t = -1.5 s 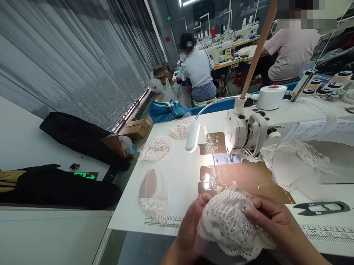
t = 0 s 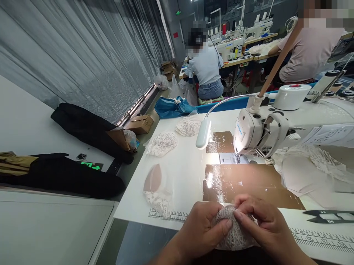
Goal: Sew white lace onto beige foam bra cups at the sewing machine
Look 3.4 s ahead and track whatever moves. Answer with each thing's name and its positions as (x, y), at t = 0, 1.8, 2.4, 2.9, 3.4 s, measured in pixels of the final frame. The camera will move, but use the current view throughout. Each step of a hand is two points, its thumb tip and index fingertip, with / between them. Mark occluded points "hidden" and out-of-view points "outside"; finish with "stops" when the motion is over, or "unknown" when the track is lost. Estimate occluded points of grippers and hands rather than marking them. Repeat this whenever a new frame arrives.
beige foam bra cup with white lace: (233, 230) (214, 185) (230, 171) (227, 166) (227, 164)
left hand: (232, 224)/(225, 231) (209, 164)/(206, 174) (241, 177)/(239, 181) (240, 167)/(242, 166) (237, 163)/(241, 163)
right hand: (236, 213)/(241, 225) (263, 187)/(259, 190) (251, 179)/(246, 183) (256, 173)/(239, 165) (258, 171)/(239, 163)

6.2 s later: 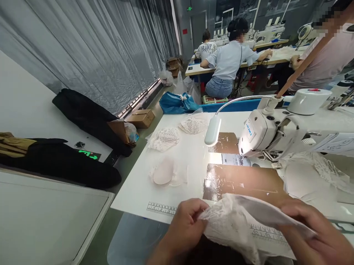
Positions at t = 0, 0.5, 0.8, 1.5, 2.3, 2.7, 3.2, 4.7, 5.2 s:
beige foam bra cup with white lace: (241, 225) (240, 233) (242, 228) (244, 211) (241, 239) (247, 236) (219, 195) (227, 164) (225, 161)
left hand: (215, 219)/(219, 220) (225, 239)/(224, 203) (225, 225)/(228, 214) (228, 233)/(226, 242) (245, 225)/(241, 225) (253, 223)/(248, 222) (211, 170)/(207, 178) (237, 169)/(244, 165) (232, 164)/(236, 156)
right hand: (268, 217)/(268, 213) (242, 232)/(240, 217) (254, 206)/(246, 211) (259, 200)/(258, 206) (243, 216)/(250, 231) (251, 214)/(254, 220) (272, 196)/(261, 190) (260, 178)/(241, 166) (258, 176)/(243, 170)

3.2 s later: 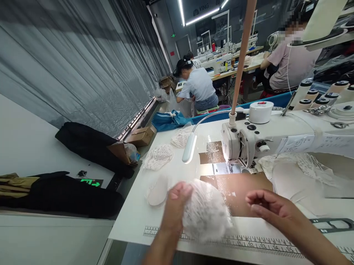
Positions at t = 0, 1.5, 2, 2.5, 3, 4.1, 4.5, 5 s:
beige foam bra cup with white lace: (206, 211) (218, 174) (216, 172) (229, 207) (231, 200) (222, 187) stops
left hand: (193, 186)/(193, 195) (226, 180)/(233, 174) (221, 175)/(225, 166) (225, 197)/(230, 186) (231, 191)/(232, 176) (224, 185)/(224, 189) (226, 193)/(234, 189) (228, 195)/(237, 191)
right hand: (251, 205)/(246, 199) (249, 185)/(231, 175) (247, 184)/(233, 179) (245, 186)/(234, 183) (245, 184)/(235, 183) (247, 187)/(238, 189) (250, 195)/(241, 198) (251, 194)/(243, 199)

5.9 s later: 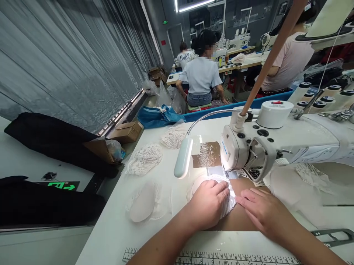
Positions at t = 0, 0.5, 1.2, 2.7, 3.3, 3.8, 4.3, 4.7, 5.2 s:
beige foam bra cup with white lace: (217, 195) (211, 180) (206, 173) (219, 201) (218, 199) (216, 191) (212, 182) (211, 181) (209, 179)
left hand: (224, 204)/(232, 190) (218, 188)/(227, 177) (216, 184)/(226, 176) (227, 197)/(230, 184) (226, 197)/(231, 183) (221, 192)/(229, 180) (223, 188)/(229, 180) (226, 193)/(226, 179) (226, 195)/(230, 188)
right hand: (247, 202)/(238, 204) (243, 192)/(231, 189) (245, 190)/(228, 180) (245, 193)/(230, 186) (243, 195)/(230, 190) (243, 189)/(228, 181) (241, 192)/(228, 182) (241, 191)/(228, 182) (241, 192)/(228, 184)

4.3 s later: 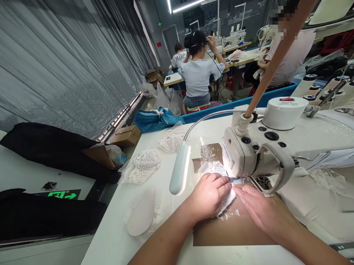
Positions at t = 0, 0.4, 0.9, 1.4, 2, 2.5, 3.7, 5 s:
beige foam bra cup with white lace: (216, 188) (214, 188) (213, 185) (213, 185) (213, 183) (212, 182) (211, 182) (211, 177)
left hand: (228, 195)/(233, 186) (232, 202)/(231, 186) (231, 204)/(236, 195) (230, 200)/(234, 191) (233, 199)/(234, 185) (232, 208)/(233, 199) (228, 195)/(232, 196) (232, 199)/(233, 193)
right hand: (248, 199)/(233, 188) (248, 198)/(233, 187) (248, 199)/(233, 190) (251, 197)/(234, 188) (249, 195)/(235, 185) (250, 201)/(234, 194) (253, 203)/(236, 197) (250, 196)/(234, 187)

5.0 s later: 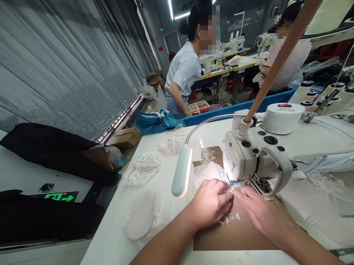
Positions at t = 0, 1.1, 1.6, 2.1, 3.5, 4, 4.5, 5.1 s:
beige foam bra cup with white lace: (143, 216) (143, 216) (153, 229) outside (233, 227) (224, 220) (220, 212) (219, 209)
beige foam bra cup with white lace: (212, 180) (206, 176) (195, 169) stops
left hand: (233, 202)/(234, 196) (219, 187)/(220, 177) (164, 198)/(159, 186) outside (234, 211)/(234, 191) (227, 202)/(231, 186) (235, 213)/(231, 201) (229, 207)/(230, 200)

